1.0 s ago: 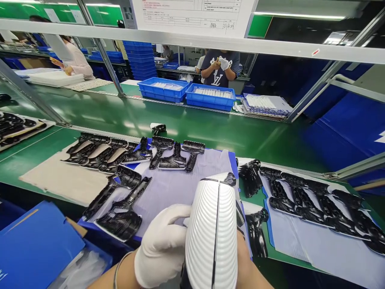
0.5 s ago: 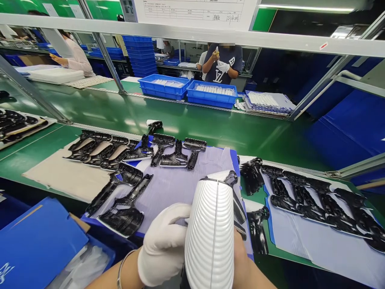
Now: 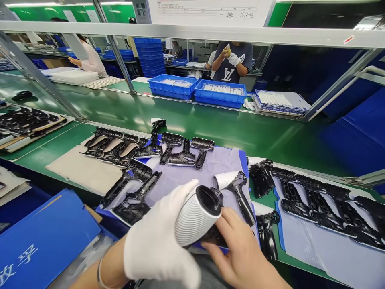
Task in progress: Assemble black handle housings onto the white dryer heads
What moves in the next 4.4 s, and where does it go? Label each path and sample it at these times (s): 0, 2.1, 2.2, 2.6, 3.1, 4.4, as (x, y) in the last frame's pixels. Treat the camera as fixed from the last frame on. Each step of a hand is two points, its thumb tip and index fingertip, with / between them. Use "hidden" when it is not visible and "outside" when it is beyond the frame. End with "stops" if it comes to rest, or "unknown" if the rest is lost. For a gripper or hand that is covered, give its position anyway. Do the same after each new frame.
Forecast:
assembled white and black dryer housing: (202, 218) (199, 204) (200, 205) (203, 208) (209, 213) (219, 230)
left hand: (197, 243)/(198, 186) (188, 224)/(178, 179) (189, 228)/(178, 181) (190, 239)/(178, 182) (189, 227)/(181, 191) (208, 274)/(197, 200)
right hand: (210, 240)/(203, 218) (204, 253)/(191, 240) (202, 251)/(193, 233) (202, 250)/(196, 225) (199, 241)/(193, 234) (204, 221)/(198, 204)

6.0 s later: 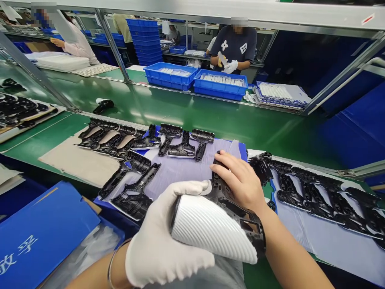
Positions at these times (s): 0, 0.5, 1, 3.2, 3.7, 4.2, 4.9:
assembled white and black dryer housing: (220, 221) (213, 218) (217, 211) hidden (166, 202) stops
black and white dryer half shell: (128, 167) (128, 167) (128, 167) (132, 163) (71, 158) (48, 163) (189, 213)
black and white dryer half shell: (134, 198) (134, 198) (134, 198) (134, 198) (133, 197) (150, 181) (223, 215)
left hand: (216, 263)/(202, 192) (216, 266)/(208, 190) (209, 229)/(206, 183) (129, 173)/(122, 172) (66, 161)/(79, 170) (66, 170)/(60, 166) (190, 219)/(190, 220)
right hand: (225, 175)/(209, 166) (248, 184)/(229, 180) (235, 193)/(219, 207) unknown

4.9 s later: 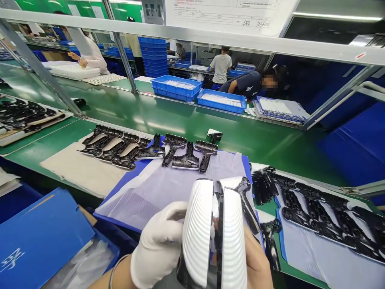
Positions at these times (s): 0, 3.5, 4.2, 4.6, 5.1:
black and white dryer half shell: (197, 234) (143, 225) (188, 233) (197, 250) (197, 251)
black and white dryer half shell: (231, 237) (193, 191) (201, 201) (202, 214) (201, 211)
left hand: (200, 241)/(201, 244) (174, 248)/(171, 191) (176, 273)/(172, 200) outside/(176, 207) (188, 279)/(176, 206)

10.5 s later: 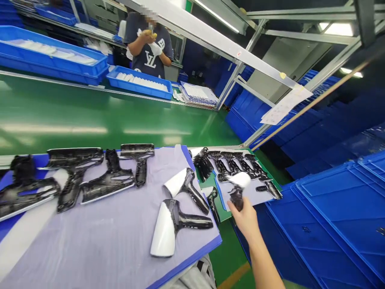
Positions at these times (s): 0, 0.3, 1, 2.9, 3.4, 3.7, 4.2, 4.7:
black and white dryer half shell: (238, 189) (194, 219) (136, 255) outside (153, 272) (148, 266) (165, 247) (181, 250)
black and white dryer half shell: (241, 179) (210, 180) (194, 233) outside (159, 253) (136, 243) (155, 216) (173, 221)
right hand: (227, 201)/(232, 201) (191, 270)/(184, 243) (188, 264)/(175, 244) unknown

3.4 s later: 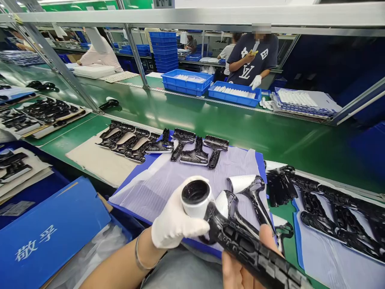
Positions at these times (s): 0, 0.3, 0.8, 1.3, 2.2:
black and white dryer half shell: (214, 225) (217, 210) (225, 218) (238, 233) (244, 269)
black and white dryer half shell: (221, 217) (213, 190) (224, 190) (237, 205) (244, 235)
left hand: (212, 228)/(208, 189) (212, 242)/(203, 182) (213, 232)/(204, 185) (214, 224)/(213, 194) (226, 280)/(219, 206)

